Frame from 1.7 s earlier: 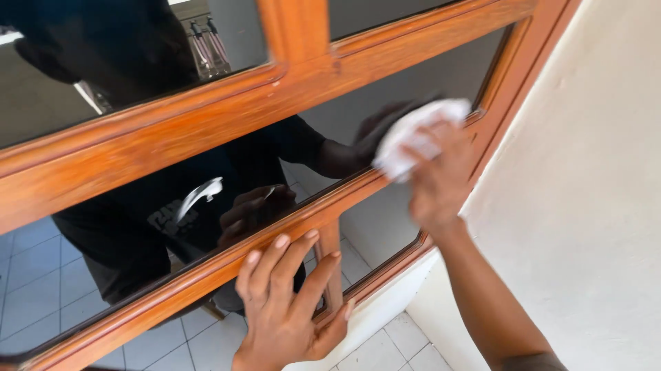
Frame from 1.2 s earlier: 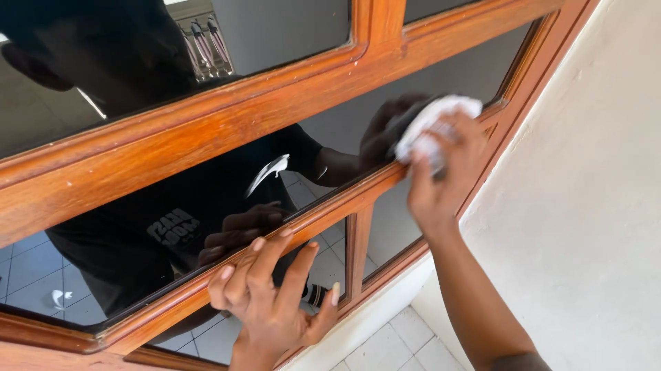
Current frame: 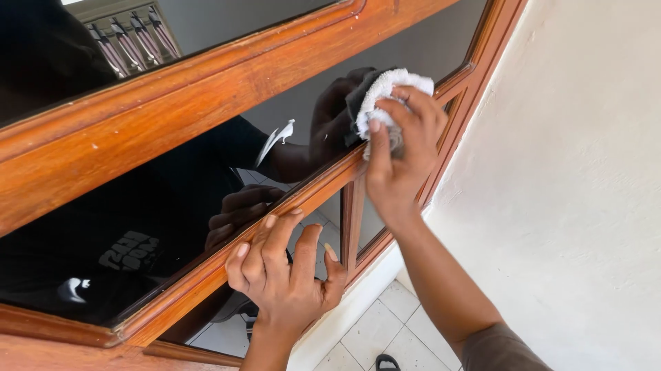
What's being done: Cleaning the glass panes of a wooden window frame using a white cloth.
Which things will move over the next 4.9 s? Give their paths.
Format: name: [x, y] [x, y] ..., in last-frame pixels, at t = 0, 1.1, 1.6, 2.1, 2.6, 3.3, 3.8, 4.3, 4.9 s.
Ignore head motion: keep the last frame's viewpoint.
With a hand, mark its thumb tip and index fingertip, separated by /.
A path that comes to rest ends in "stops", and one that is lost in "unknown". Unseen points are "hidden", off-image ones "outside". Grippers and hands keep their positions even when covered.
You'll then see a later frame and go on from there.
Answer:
white cloth: [390, 103] [346, 145] [371, 122] [343, 165] [438, 54] [311, 180] [321, 161] [369, 141] [411, 126]
left hand: [328, 250]/[313, 229] [326, 240]/[311, 229] [323, 235]/[309, 230] [321, 231]/[305, 227] [332, 242]/[306, 231] [284, 285]/[261, 265] [271, 275]/[255, 266] [282, 266]/[265, 258] [303, 252]/[282, 246]
right hand: [375, 120]/[376, 107] [335, 180]/[322, 167] [367, 149]/[356, 140] [339, 191]/[326, 187] [437, 68]/[446, 43] [310, 211]/[290, 214] [326, 186]/[302, 186] [379, 168]/[349, 164] [416, 149]/[401, 127]

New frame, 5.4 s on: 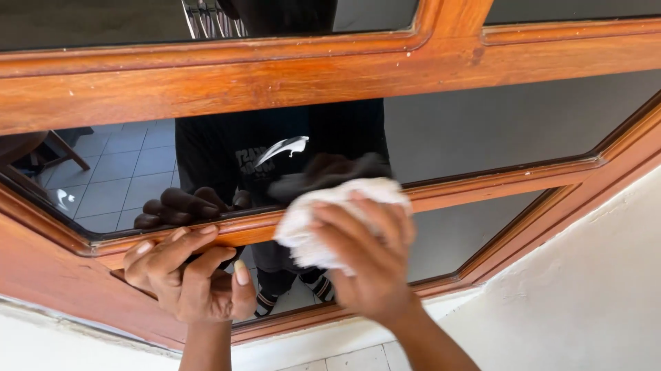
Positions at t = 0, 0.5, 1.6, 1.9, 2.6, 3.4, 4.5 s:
white cloth: [339, 218] [387, 141] [193, 194] [158, 203] [214, 180] [243, 205] [231, 197]
left hand: [241, 262]/[229, 249] [240, 266]/[227, 247] [48, 324]/[76, 282] [51, 320]/[83, 282] [70, 313]/[94, 278] [95, 312]/[113, 279] [105, 304]/[117, 276]
right hand: [335, 240]/[317, 224] [308, 198]/[399, 129] [205, 223]/[159, 183] [162, 219]/[163, 180] [213, 203]/[196, 168] [245, 233]/[221, 202] [240, 215]/[205, 193]

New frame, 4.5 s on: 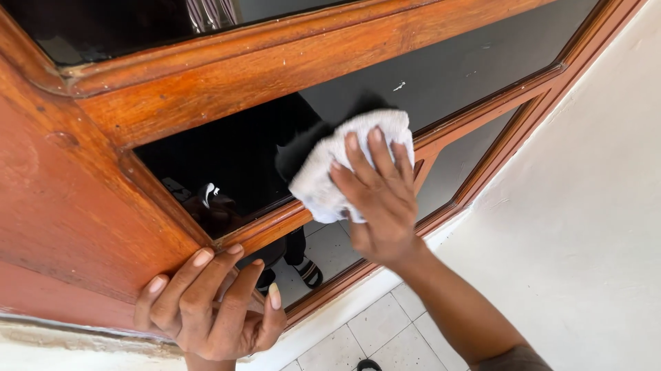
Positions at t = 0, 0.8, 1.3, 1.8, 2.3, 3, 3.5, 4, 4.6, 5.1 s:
white cloth: [351, 165] [406, 112] [408, 239] [435, 290] [435, 246] [527, 71] [479, 82] [407, 124] [443, 92] [378, 109]
left hand: [273, 291]/[256, 271] [272, 297]/[256, 277] [295, 311]/[283, 284] [411, 288]/[400, 272] [396, 263]/[386, 262] [364, 244]/[348, 211] [364, 245]/[351, 219] [354, 239]/[337, 224] [341, 243]/[326, 226] [345, 246]/[333, 230]
right hand: [357, 180]/[331, 166] [409, 139]/[400, 90] [439, 239]/[418, 215] [466, 259]/[419, 228] [446, 229]/[455, 197] [491, 95]/[502, 77] [458, 106]/[478, 79] [397, 145]/[402, 121] [424, 106]/[444, 78] [377, 149]/[368, 103]

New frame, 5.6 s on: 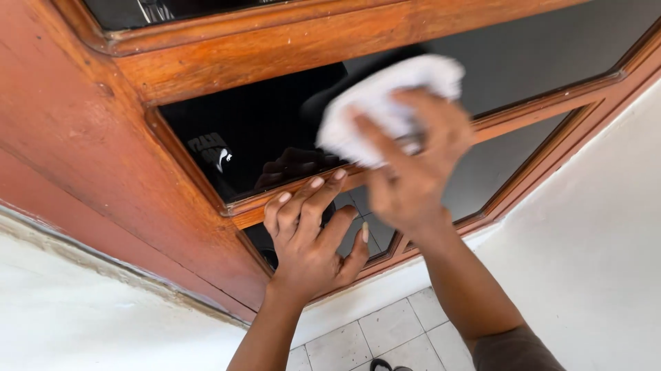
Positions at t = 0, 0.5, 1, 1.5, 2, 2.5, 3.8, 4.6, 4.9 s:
white cloth: [387, 106] [442, 91] [462, 110] [414, 118] [310, 212] [359, 264] [402, 118] [342, 128] [274, 172]
left hand: [364, 227]/[352, 219] [369, 225]/[361, 220] [357, 259]/[350, 243] [310, 265]/[301, 254] [304, 288]/[278, 256] [336, 262]/[341, 266] [254, 239]/[227, 204] [224, 252]/[202, 200] [215, 252]/[197, 199]
right hand: [381, 159]/[344, 125] [424, 121]/[416, 90] [456, 137]/[436, 120] [408, 155]/[385, 132] [331, 246]/[284, 245] [383, 245]/[381, 237] [383, 127]/[380, 109] [340, 140]/[332, 130] [258, 191]/[240, 193]

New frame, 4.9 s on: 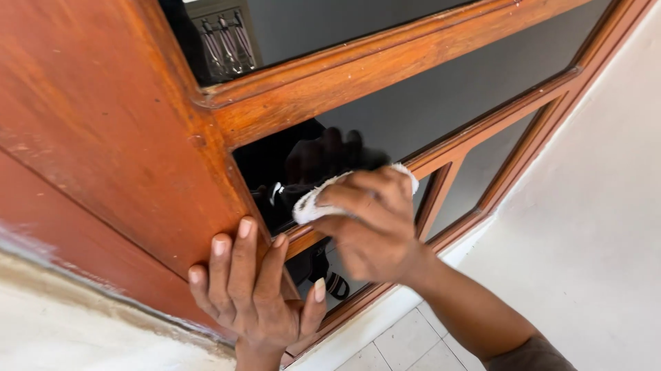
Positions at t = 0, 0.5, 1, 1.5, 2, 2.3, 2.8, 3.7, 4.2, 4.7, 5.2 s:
white cloth: [349, 194] [327, 216] [397, 175] [431, 137] [456, 125] [579, 53] [595, 50] [580, 68] [576, 44] [522, 79] [475, 103]
left hand: [317, 281]/[279, 236] [314, 302]/[277, 244] [319, 302]/[276, 250] [299, 282]/[257, 256] [357, 270]/[316, 247] [474, 221]/[452, 190] [512, 172]/[498, 146] [501, 158]/[477, 152] [506, 160]/[481, 151] [511, 163]/[477, 152] [494, 211]/[486, 206]
right hand: [337, 215]/[321, 220] [328, 238]/[310, 238] [391, 203]/[381, 181] [430, 159]/[416, 137] [457, 138]/[453, 101] [570, 65]/[591, 27] [584, 67]/[604, 28] [576, 75]/[600, 44] [565, 72]/[585, 29] [514, 100]/[518, 72] [477, 113]/[471, 93]

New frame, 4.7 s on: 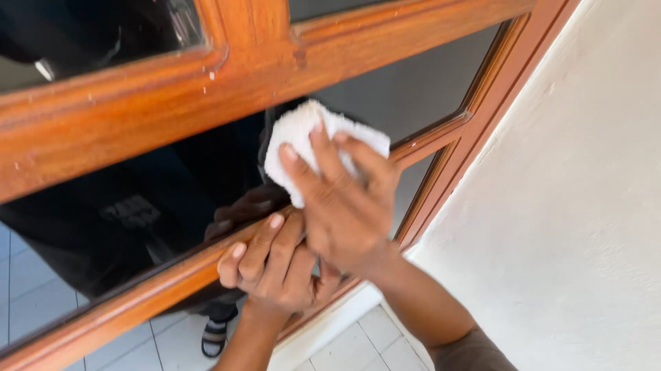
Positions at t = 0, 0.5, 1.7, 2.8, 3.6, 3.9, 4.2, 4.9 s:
white cloth: [320, 149] [241, 186] [163, 223] outside outside outside outside [417, 222]
left hand: [337, 248]/[308, 224] [259, 347]/[259, 332] outside outside outside outside [294, 364]/[283, 357] outside/[378, 311]
right hand: [319, 175]/[303, 143] [249, 198]/[229, 172] [181, 251]/[136, 214] outside [324, 361]/[291, 312] outside/[312, 346] [353, 335]/[343, 322] [416, 230]/[427, 218]

